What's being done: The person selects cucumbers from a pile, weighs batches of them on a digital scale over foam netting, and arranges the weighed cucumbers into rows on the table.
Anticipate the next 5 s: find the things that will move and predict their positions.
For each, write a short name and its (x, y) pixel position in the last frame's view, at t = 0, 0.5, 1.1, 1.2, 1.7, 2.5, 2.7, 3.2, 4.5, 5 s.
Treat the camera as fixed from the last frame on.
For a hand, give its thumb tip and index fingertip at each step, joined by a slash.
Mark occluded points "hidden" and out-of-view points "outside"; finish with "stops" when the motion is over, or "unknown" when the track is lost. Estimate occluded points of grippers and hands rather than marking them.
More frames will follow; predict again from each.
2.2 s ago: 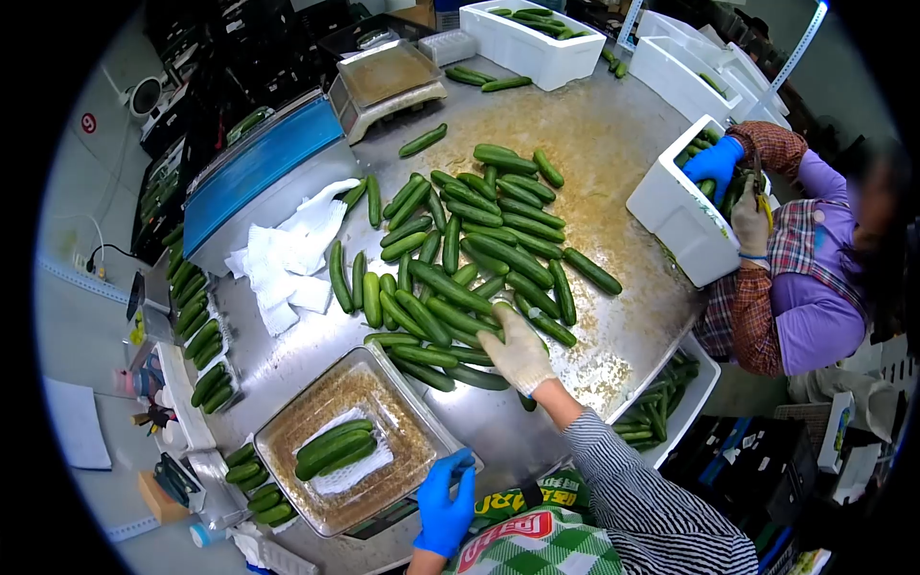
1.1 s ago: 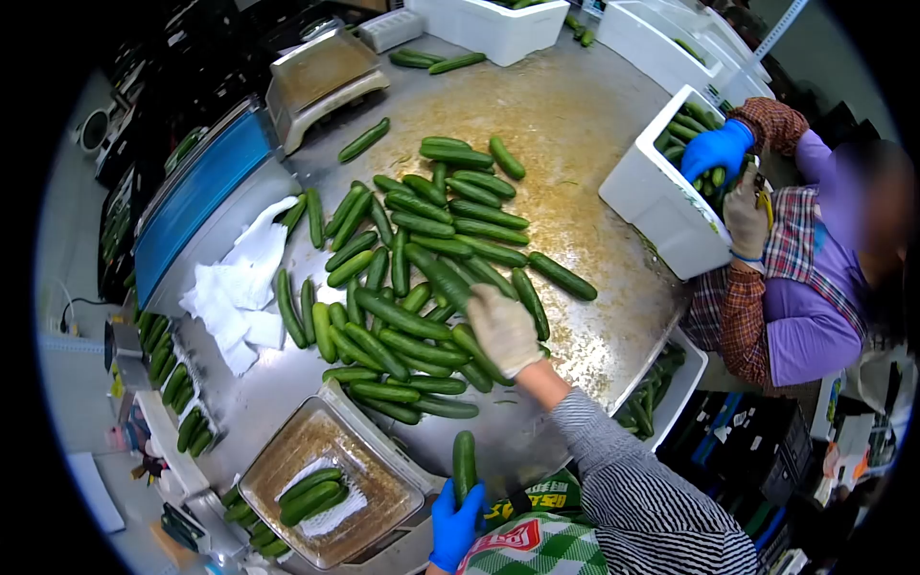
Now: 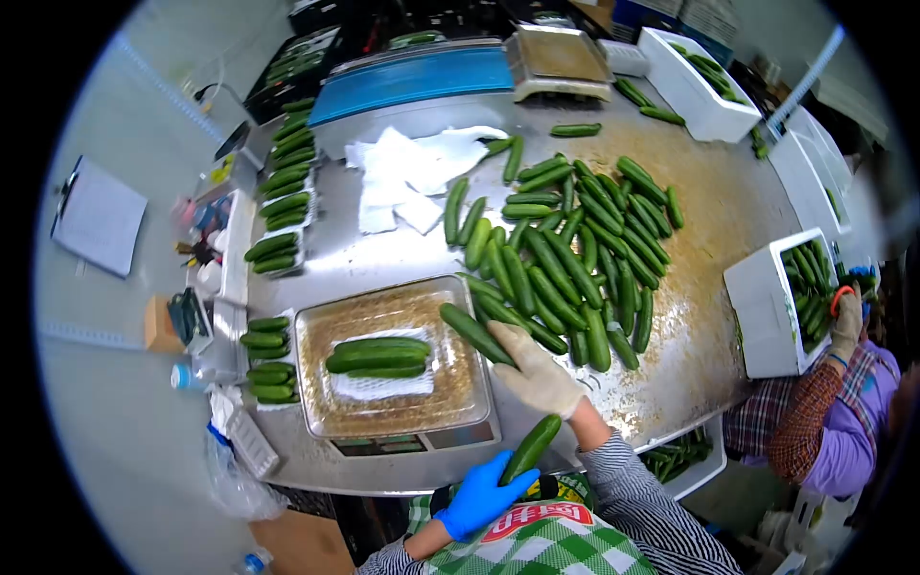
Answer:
dark green cucumber: (530, 448) (509, 458) (544, 441) (545, 435) (463, 384) (533, 339) (522, 338) (507, 341) (551, 325) (539, 337)
dark green cucumber: (476, 333) (454, 338) stops
long thick cucumber: (375, 359) (375, 359) (375, 359) (375, 359) (375, 359) (345, 341) (344, 359) (375, 373) stops
light green cucumber: (385, 372) (385, 372) (385, 372) (385, 372) (385, 372) (385, 372) (385, 372) (385, 372) (370, 361) (324, 365)
left hand: (535, 474)/(520, 466) (497, 497)/(491, 485) (510, 476)/(509, 467) (510, 471)/(511, 461) (371, 426)/(370, 412) (327, 373)/(319, 349) (326, 389)/(315, 357) (360, 399)/(338, 371) (336, 368)/(327, 351) (286, 376)/(291, 361)
right hand: (495, 368)/(494, 322) (537, 383)/(511, 394) (539, 408)/(534, 411) (543, 396)/(539, 403) (498, 383)/(486, 375) (568, 361)/(549, 364) (556, 360)/(539, 359) (541, 358)/(523, 355) (582, 346)/(567, 341) (522, 335)/(522, 334)

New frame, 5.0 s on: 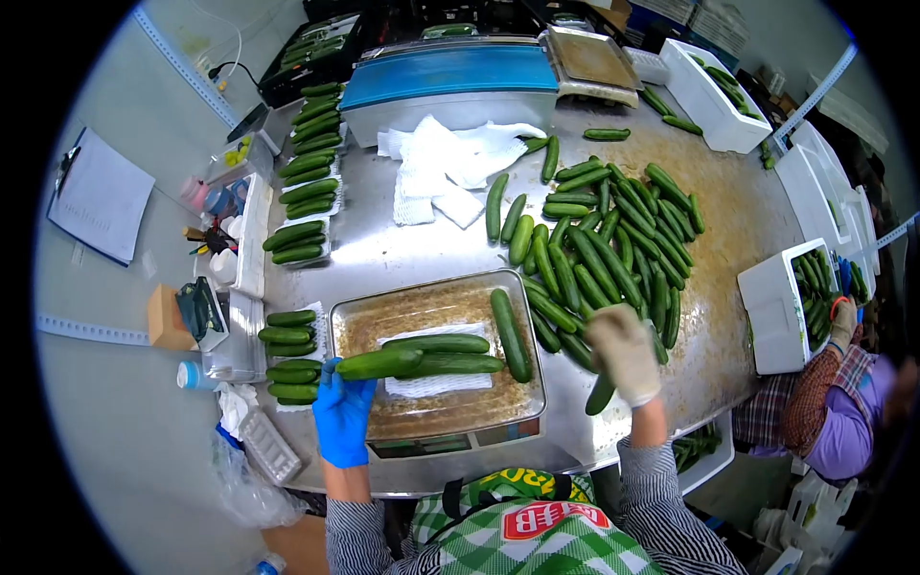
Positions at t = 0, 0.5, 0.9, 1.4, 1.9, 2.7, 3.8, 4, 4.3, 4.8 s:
dark green cucumber: (589, 332) (584, 342) (579, 350) stops
dark green cucumber: (510, 335) (499, 332) (441, 382) (449, 378) (442, 378) (442, 378) (421, 397) stops
long thick cucumber: (453, 364) (453, 364) (453, 364) (453, 364) (432, 361) (429, 360) (422, 380) (430, 382) (414, 380) (413, 379)
light green cucumber: (378, 364) (379, 428) (383, 425) hidden hidden (375, 433) hidden hidden (373, 414) (367, 420)
slender dark cucumber: (438, 344) (438, 344) (438, 344) (438, 344) (425, 340) (420, 340) (420, 361) stops
white foam net tray: (438, 367) (438, 367) (438, 367) (438, 367) (431, 363) (425, 364) (423, 384) stops
dark green cucumber: (602, 388) (520, 352) hidden hidden hidden hidden hidden hidden hidden hidden
left hand: (333, 377)/(337, 360) (389, 387)/(377, 378) (405, 404)/(392, 385) (403, 394)/(395, 386) (406, 415)/(402, 409) (391, 397)/(382, 386) (394, 410)/(386, 386) (395, 416)/(387, 390) stops
right hand: (597, 330)/(592, 329) (506, 375)/(515, 329) (481, 396)/(476, 370) (482, 390)/(491, 366) (478, 379)/(492, 362) (477, 388)/(478, 364) (458, 400)/(459, 371) (469, 396)/(471, 370) (455, 388)/(449, 368) (457, 382)/(443, 366)

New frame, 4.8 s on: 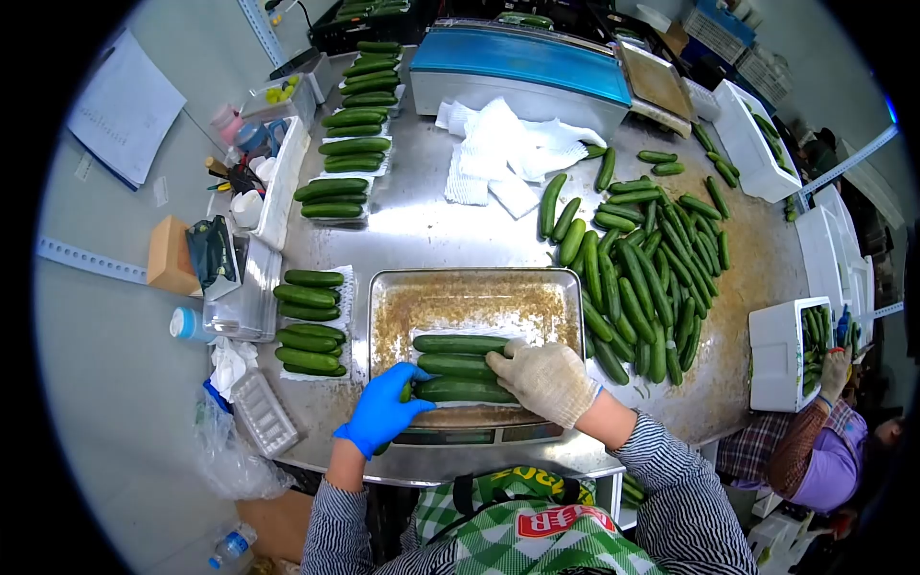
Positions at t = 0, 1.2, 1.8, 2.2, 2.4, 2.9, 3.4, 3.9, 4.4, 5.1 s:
light green cucumber: (398, 404) (593, 453) (623, 454) (634, 426) (644, 393) (583, 331) (556, 336) (556, 336) (569, 320) (659, 274)
dark green cucumber: hidden (611, 479) (625, 474) (638, 447) (650, 416) (614, 445) (628, 455) (624, 464) (605, 435) (640, 304)
left hand: (432, 405)/(425, 377) (587, 490)/(577, 472) (623, 452)/(630, 460) (640, 433)/(640, 441) (636, 388)/(656, 406) (627, 437)/(628, 447) (642, 463)/(621, 476) (638, 477)/(616, 488) (623, 448)/(617, 456) (667, 280)/(655, 276)
right hand: (515, 375)/(501, 357) (632, 423)/(607, 428) (667, 428)/(647, 427) (682, 400)/(657, 394) (696, 361)/(668, 355) (613, 350)/(616, 333) (659, 365)/(656, 353) (625, 370)/(627, 355) (604, 344)/(606, 314) (675, 315)/(698, 286)

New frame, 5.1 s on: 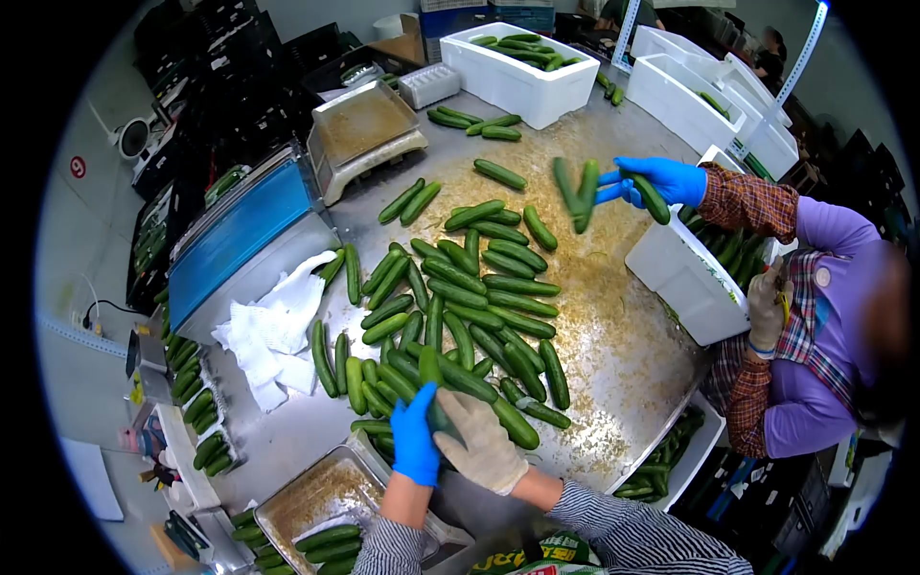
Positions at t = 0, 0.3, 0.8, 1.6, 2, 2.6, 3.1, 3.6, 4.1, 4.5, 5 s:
dark green cucumber: (436, 414) (388, 365) (393, 361) (384, 375) (384, 375) (384, 375) hidden hidden hidden hidden hidden
large green cucumber: (499, 174) (499, 174) (499, 174) (499, 174) (499, 174) (463, 197) (420, 441) (327, 545) stops
small green cucumber: (539, 229) (539, 229) (532, 219) (516, 251) (534, 237) (534, 237) (534, 237) hidden hidden hidden hidden
left hand: (427, 387)/(426, 380) (421, 365)/(397, 360) (425, 377)/(385, 368) (415, 390)/(378, 380) (381, 409)/(358, 389) (388, 412)/(375, 391) (412, 482)/(396, 460) outside/(290, 561) outside outside (298, 561)/(291, 538)
right hand: (441, 438)/(445, 390) (487, 371)/(490, 342) (532, 225)/(551, 205) (540, 253)/(538, 241) (516, 190)/(513, 170) (468, 187)/(463, 178) (392, 405)/(387, 399) (346, 566)/(332, 549) (477, 521)/(472, 509) (420, 562)/(418, 541) (338, 554)/(344, 519)

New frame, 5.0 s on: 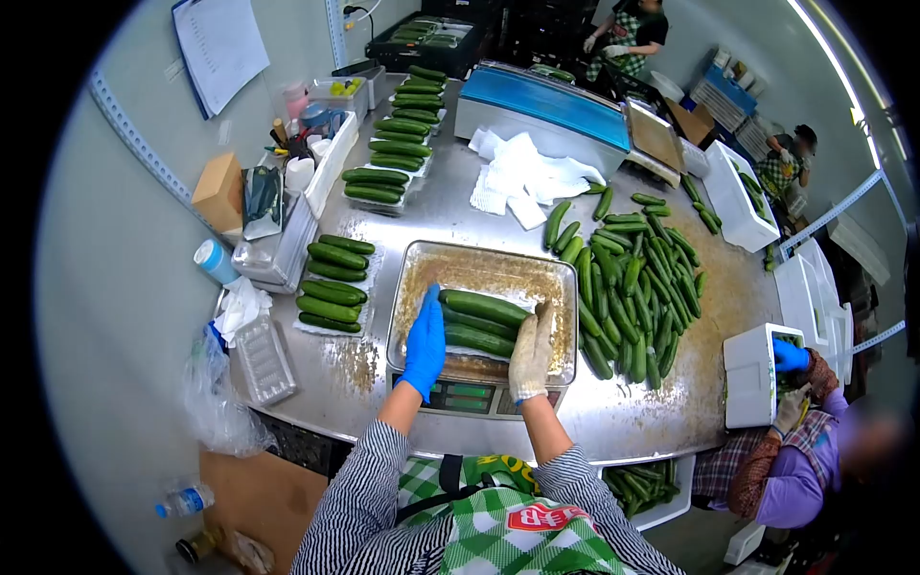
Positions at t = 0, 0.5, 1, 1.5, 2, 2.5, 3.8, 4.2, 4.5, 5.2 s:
dark green cucumber: (479, 341) (484, 347) (315, 383) (318, 369) (330, 375) (344, 317) stops
long thick cucumber: (479, 323) (483, 328) (315, 366) (321, 356) (335, 363) (345, 329) hidden hidden hidden hidden
light green cucumber: (625, 275) (625, 275) (625, 275) (625, 275) (625, 275) (625, 275) (625, 275) (625, 275) (625, 275) (554, 313)
white foam net tray: (479, 331) (481, 338) (315, 372) (320, 361) (322, 362) (342, 308) stops
large green cucumber: (486, 308) (482, 310) (312, 349) (319, 341) (323, 345) (345, 295) stops
left hand: (432, 304)/(432, 287) (454, 302)/(446, 288) (282, 348)/(284, 335) (293, 339)/(286, 325) (330, 393)/(318, 342) (340, 356)/(328, 308) (351, 334)/(326, 278) (390, 288)/(372, 266) (520, 320)/(526, 302) (602, 292)/(598, 293)
right hand: (530, 317)/(553, 300) (517, 317)/(528, 308) (342, 362)/(351, 336) (343, 359)/(360, 339) (325, 380)/(348, 343) (336, 371)/(351, 327) (383, 375)/(390, 333) (517, 366)/(519, 341) (637, 310)/(661, 289) (632, 319)/(627, 306)

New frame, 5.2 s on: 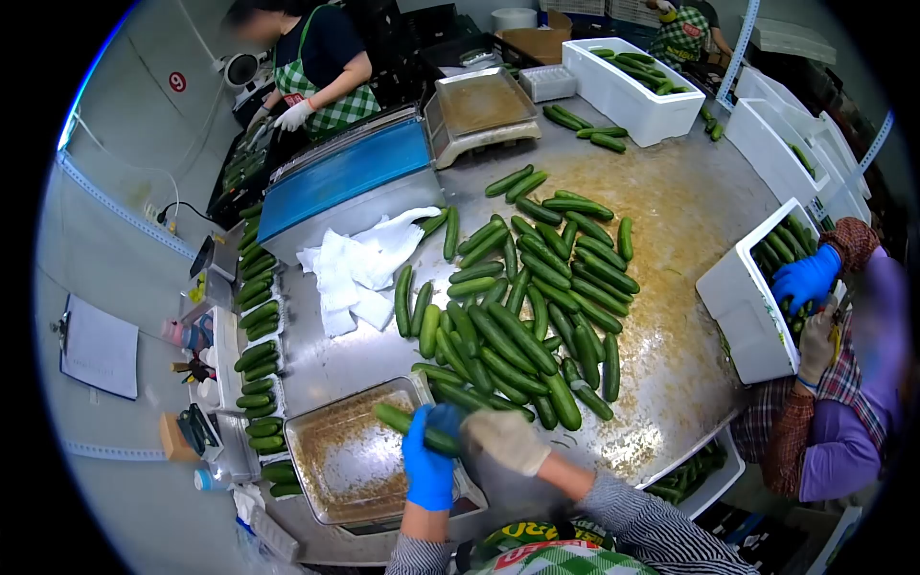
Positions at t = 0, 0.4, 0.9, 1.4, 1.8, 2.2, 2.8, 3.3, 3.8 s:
light green cucumber: (415, 430) (403, 437) (448, 408) (440, 416) (456, 420) (451, 415) (414, 422) (395, 417) (363, 468)
dark green cucumber: (463, 328) (460, 322) (463, 390) (459, 404) (478, 410) (467, 413) (427, 424) (411, 428) (379, 443)
short green cucumber: hidden hidden hidden hidden (617, 273) (475, 386) (434, 401) (413, 407) (363, 450)
green cucumber: (576, 207) (576, 207) (576, 207) (576, 207) (576, 207) (576, 207) (576, 207) (565, 209) (403, 429)
left hand: (421, 415)/(427, 408) (410, 419)/(415, 414) (462, 393)/(456, 370) (451, 404)/(455, 387) (468, 406)/(476, 389) (453, 405)/(471, 390) (417, 416)/(425, 409) (398, 421)/(400, 411) (363, 459)/(356, 455)
right hand: (476, 422)/(469, 404) (476, 321)/(475, 311) (503, 388)/(500, 391) (553, 288)/(564, 281) (612, 306)/(622, 301) (603, 287)/(609, 281) (614, 225)/(620, 214) (574, 214)/(578, 218) (428, 456)/(428, 438)

